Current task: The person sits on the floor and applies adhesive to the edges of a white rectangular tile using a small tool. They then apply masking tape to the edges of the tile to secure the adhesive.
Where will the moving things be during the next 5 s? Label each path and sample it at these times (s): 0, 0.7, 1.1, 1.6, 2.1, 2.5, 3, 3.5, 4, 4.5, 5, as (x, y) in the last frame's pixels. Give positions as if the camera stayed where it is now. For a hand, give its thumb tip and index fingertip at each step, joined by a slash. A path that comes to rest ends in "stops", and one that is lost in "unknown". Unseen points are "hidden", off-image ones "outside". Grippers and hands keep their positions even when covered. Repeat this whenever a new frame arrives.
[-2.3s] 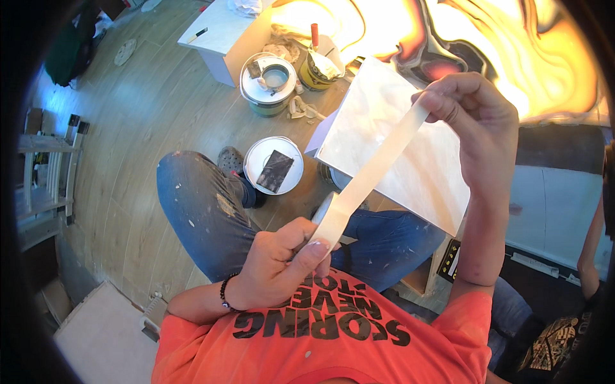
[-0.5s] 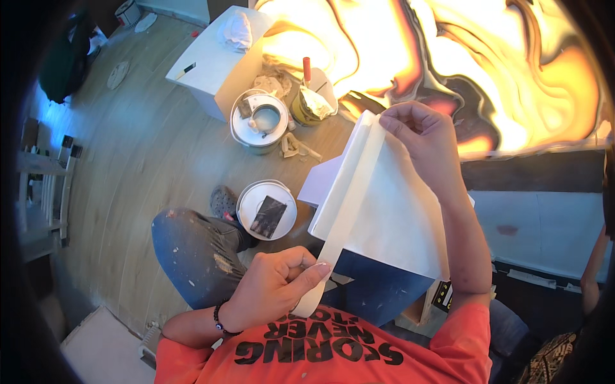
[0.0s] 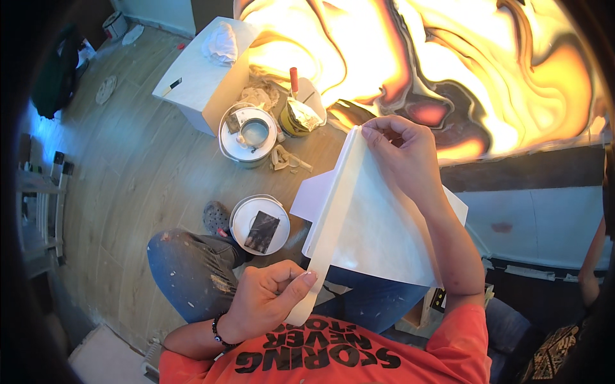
right hand: (369, 131)/(368, 129) (367, 130)/(368, 128) (366, 129)/(368, 129) (367, 128)/(368, 129) (367, 126)/(368, 127) (366, 126)/(368, 129) (365, 125)/(368, 129) (367, 126)/(372, 118) (370, 144)/(377, 129) (370, 135)/(375, 135) (370, 133)/(376, 135)

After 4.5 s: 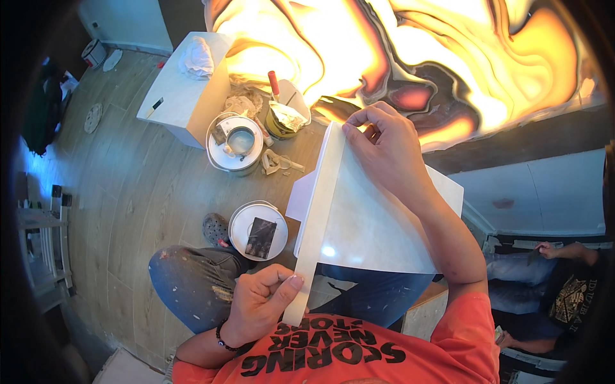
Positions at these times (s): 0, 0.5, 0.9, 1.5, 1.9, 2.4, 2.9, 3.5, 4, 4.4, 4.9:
left hand: (294, 279)/(303, 287) (294, 280)/(303, 287) (290, 280)/(300, 288) (298, 285)/(306, 289) (293, 282)/(301, 288) (288, 281)/(298, 288) (291, 283)/(301, 289) (306, 273)/(304, 283) (305, 264)/(299, 283) stops
right hand: (349, 130)/(355, 128) (349, 128)/(356, 129) (348, 126)/(357, 129) (348, 127)/(356, 129) (349, 128)/(358, 129) (352, 130)/(357, 128) (352, 135)/(344, 127) (335, 135)/(339, 121) (333, 149)/(340, 121) (333, 156)/(338, 128) (338, 154)/(338, 129)

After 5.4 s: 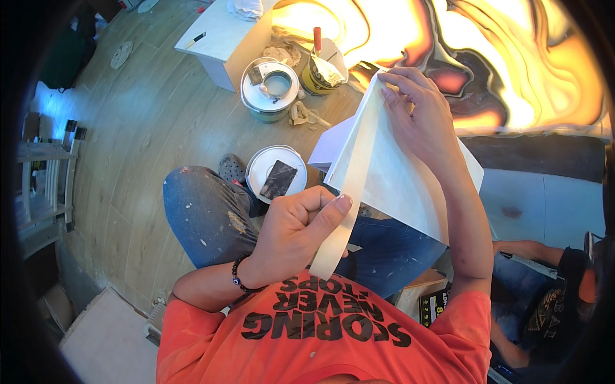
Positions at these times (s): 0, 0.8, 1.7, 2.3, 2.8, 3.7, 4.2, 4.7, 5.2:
roll of beige masking tape: (328, 252) (320, 252) (314, 244) (314, 243) (315, 243) (313, 242) stops
left hand: (346, 199)/(346, 222) (335, 207)/(333, 228) (329, 201)/(322, 226) (329, 200)/(322, 225) (331, 200)/(324, 225) (329, 200)/(320, 225) (325, 202)/(320, 221) stops
right hand: (389, 91)/(385, 79) (382, 92)/(380, 80) (365, 117)/(384, 80) (357, 138)/(383, 81) (357, 138)/(384, 81) (344, 178)/(377, 104) (343, 172)/(385, 91) (348, 156)/(389, 91) (349, 152)/(394, 91)

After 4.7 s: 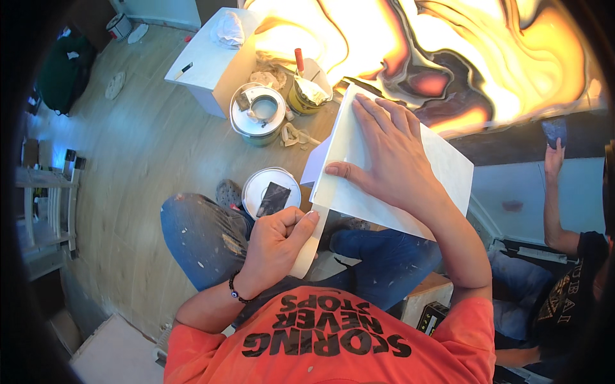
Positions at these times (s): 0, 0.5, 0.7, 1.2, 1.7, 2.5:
left hand: (312, 216)/(312, 235) (312, 216)/(311, 236) (311, 215)/(310, 235) (313, 214)/(312, 235) (314, 213)/(315, 228) (302, 218)/(304, 209)
right hand: (330, 171)/(365, 103) (332, 167)/(371, 103) (332, 164)/(369, 96) (324, 195)/(353, 123) (324, 196)/(353, 127) (310, 217)/(302, 194)

